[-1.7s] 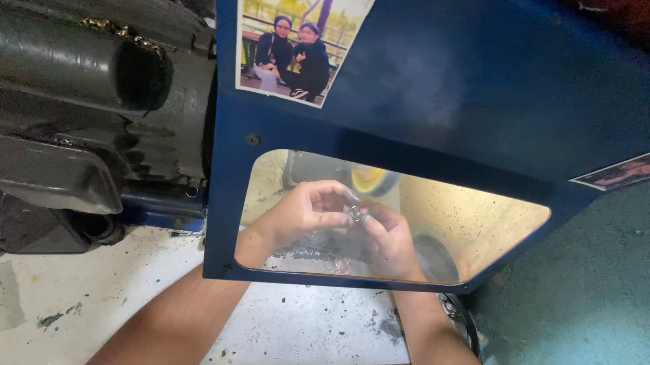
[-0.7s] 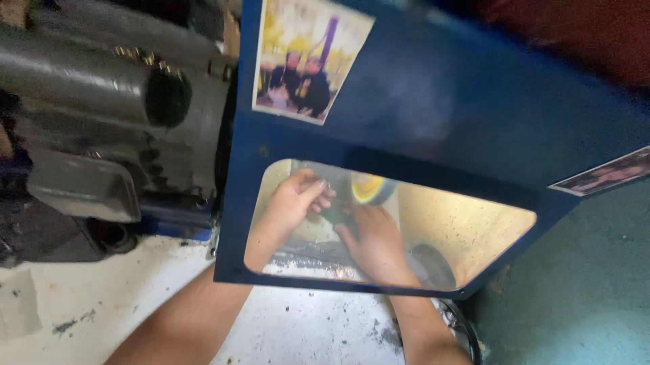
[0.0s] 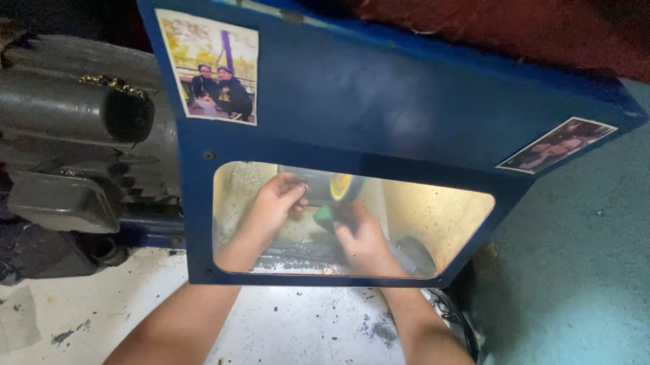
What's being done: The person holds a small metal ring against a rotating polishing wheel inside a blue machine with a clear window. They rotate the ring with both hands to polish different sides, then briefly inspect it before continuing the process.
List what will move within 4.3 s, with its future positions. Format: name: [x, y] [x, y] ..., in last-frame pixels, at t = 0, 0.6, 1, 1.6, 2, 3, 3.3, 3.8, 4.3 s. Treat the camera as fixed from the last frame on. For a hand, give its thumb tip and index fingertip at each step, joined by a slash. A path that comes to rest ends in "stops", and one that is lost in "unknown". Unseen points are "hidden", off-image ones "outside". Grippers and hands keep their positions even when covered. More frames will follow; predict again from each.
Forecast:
small metal ring: [305, 187] [310, 191] [310, 189] [325, 204] [338, 208] [332, 202] [337, 210] [331, 202] [340, 212]
green polishing compound bar: [326, 217] [333, 210] [337, 207] [325, 226] hidden hidden hidden hidden hidden
left hand: [303, 188]/[302, 180] [307, 194]/[308, 186] [307, 193]/[309, 188] [326, 205]/[324, 198] [336, 213]/[334, 206] [328, 199]/[330, 201] [330, 207]/[333, 207] [327, 199]/[330, 199] [333, 208]/[335, 207]
right hand: [330, 218]/[332, 205] [335, 206]/[325, 205] [338, 205]/[325, 222] [317, 231]/[325, 216] [335, 211]/[336, 206] [332, 202]/[330, 205] [340, 212]/[341, 210] [331, 198]/[330, 201] [344, 214]/[346, 210]

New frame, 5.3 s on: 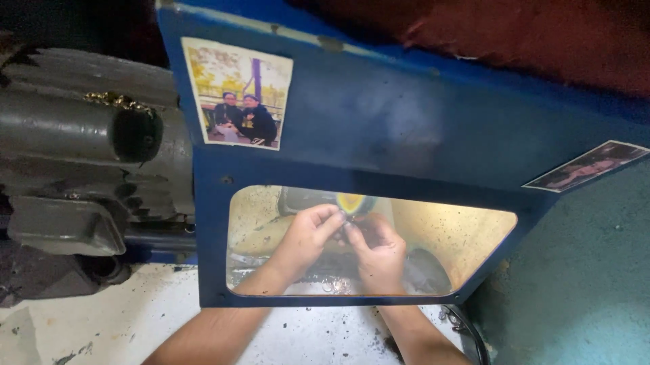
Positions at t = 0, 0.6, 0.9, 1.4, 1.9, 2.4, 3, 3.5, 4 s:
small metal ring: [347, 218] [346, 218] [344, 215] [347, 221] [348, 236] [348, 233] [343, 218] [342, 216] [348, 218]
left hand: [346, 213]/[354, 219] [344, 215]/[353, 219] [342, 212]/[351, 217] [347, 217]/[354, 222] [347, 236]/[349, 226] [343, 228]/[348, 225] [344, 214]/[352, 218] [340, 215]/[350, 218] [346, 217]/[353, 219]
right hand: [339, 224]/[348, 220] [344, 223]/[350, 219] [344, 221]/[351, 218] [347, 226]/[352, 225] [347, 240]/[352, 237] [350, 237]/[352, 233] [347, 222]/[349, 219] stops

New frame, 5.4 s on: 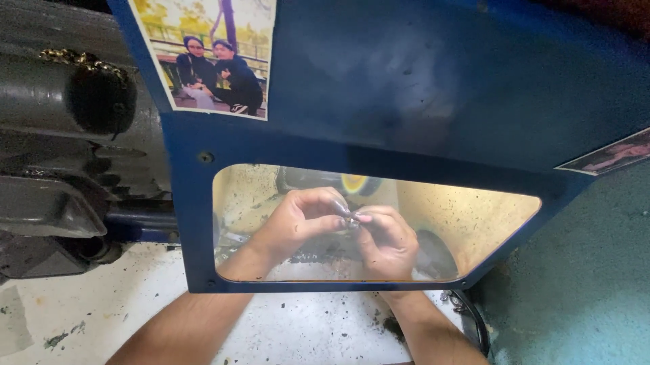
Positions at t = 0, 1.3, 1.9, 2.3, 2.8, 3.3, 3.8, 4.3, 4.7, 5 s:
small metal ring: [352, 220] [352, 209] [347, 207] [345, 196] [347, 197] [351, 213] [351, 212] [343, 196] [344, 196] [352, 209]
left hand: [349, 221]/[350, 213] [345, 209]/[348, 204] [344, 204]/[354, 208] [341, 194]/[353, 202] [345, 195]/[354, 202] [348, 206]/[356, 213] [345, 214]/[347, 204] [339, 195]/[344, 193] [337, 198]/[340, 192] [341, 209]/[345, 203]
right hand: [354, 221]/[353, 216] [351, 210]/[355, 205] [345, 216]/[352, 209] [341, 204]/[347, 201] [345, 202]/[354, 201] [349, 219]/[358, 216] [354, 214]/[357, 209] [344, 194]/[343, 193] [347, 201]/[349, 206] [355, 210]/[359, 207]

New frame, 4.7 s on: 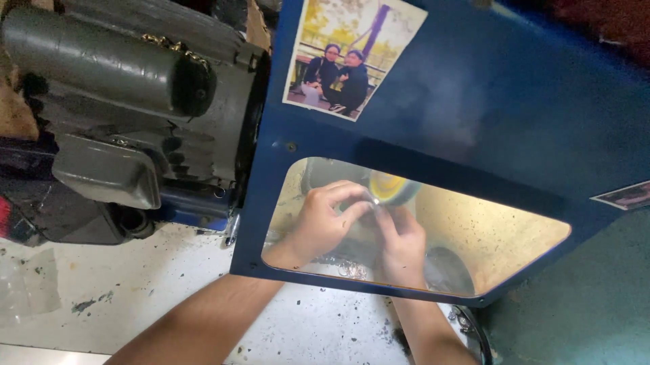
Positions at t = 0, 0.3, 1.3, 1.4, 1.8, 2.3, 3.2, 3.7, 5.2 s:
small metal ring: [375, 202] [383, 215] [372, 201] [375, 204] [380, 221] [378, 207] [381, 217] [377, 213] [374, 205]
left hand: [371, 203]/[375, 198] [375, 213]/[380, 208] [374, 196]/[379, 203] [377, 199]/[382, 208] [377, 217]/[382, 214] [375, 204]/[377, 203] [377, 216]/[381, 212] [374, 207]/[383, 213] [373, 201]/[381, 208]
right hand: [375, 208]/[376, 213] [383, 217]/[386, 214] [371, 206]/[376, 200] [373, 207]/[378, 202] [377, 226]/[382, 225] [377, 208]/[373, 204] [384, 216]/[387, 214] [380, 219]/[382, 216] [373, 209]/[378, 208]

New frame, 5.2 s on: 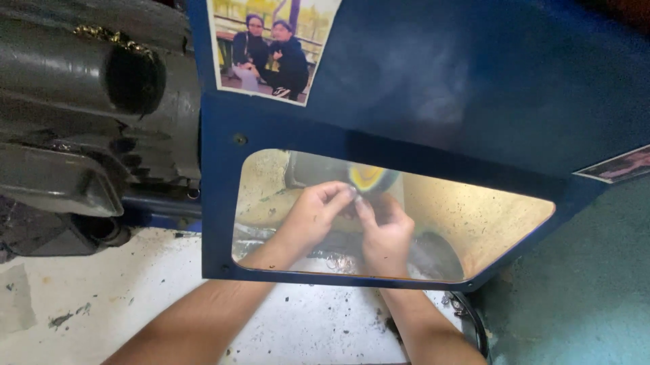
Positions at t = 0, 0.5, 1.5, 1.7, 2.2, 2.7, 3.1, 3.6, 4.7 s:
small metal ring: [356, 194] [358, 193] [361, 208] [359, 196] [355, 187] [366, 207] [363, 205] [361, 203] [357, 190]
left hand: [354, 190]/[363, 196] [354, 191]/[363, 199] [359, 210]/[360, 198] [361, 201]/[358, 191] [350, 189]/[349, 184] [361, 209]/[359, 203] [361, 210]/[360, 204] [359, 208]/[359, 203] [353, 190]/[357, 191]
right hand: [355, 198]/[361, 196] [356, 196]/[364, 195] [365, 209]/[366, 204] [357, 198]/[355, 191] [351, 189]/[350, 186] [368, 207]/[372, 200] [365, 207]/[365, 199] [362, 207]/[361, 198] [357, 187]/[352, 198]

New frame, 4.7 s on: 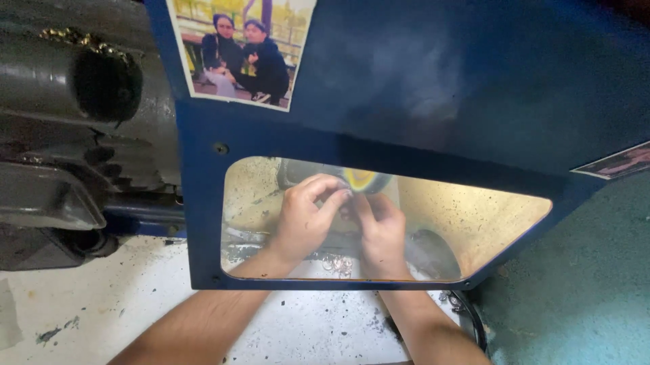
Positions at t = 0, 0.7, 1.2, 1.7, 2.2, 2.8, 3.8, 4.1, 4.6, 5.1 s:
small metal ring: [352, 192] [365, 216] [357, 205] [353, 193] [363, 204] [358, 206] [356, 198] stops
left hand: [348, 191]/[352, 193] [359, 214]/[362, 212] [350, 203]/[354, 199] [346, 189]/[351, 190] [356, 204]/[359, 199] [354, 202]/[359, 203] [357, 195]/[365, 199] [350, 192]/[358, 196] [348, 192]/[356, 197] [353, 193]/[362, 196]
right hand: [352, 189]/[347, 199] [369, 217]/[370, 212] [360, 205]/[362, 198] [352, 189]/[347, 193] [364, 204]/[361, 203] [356, 211]/[363, 205] [355, 203]/[361, 200] [348, 199]/[355, 200] [346, 198]/[355, 200] [353, 201]/[360, 201]

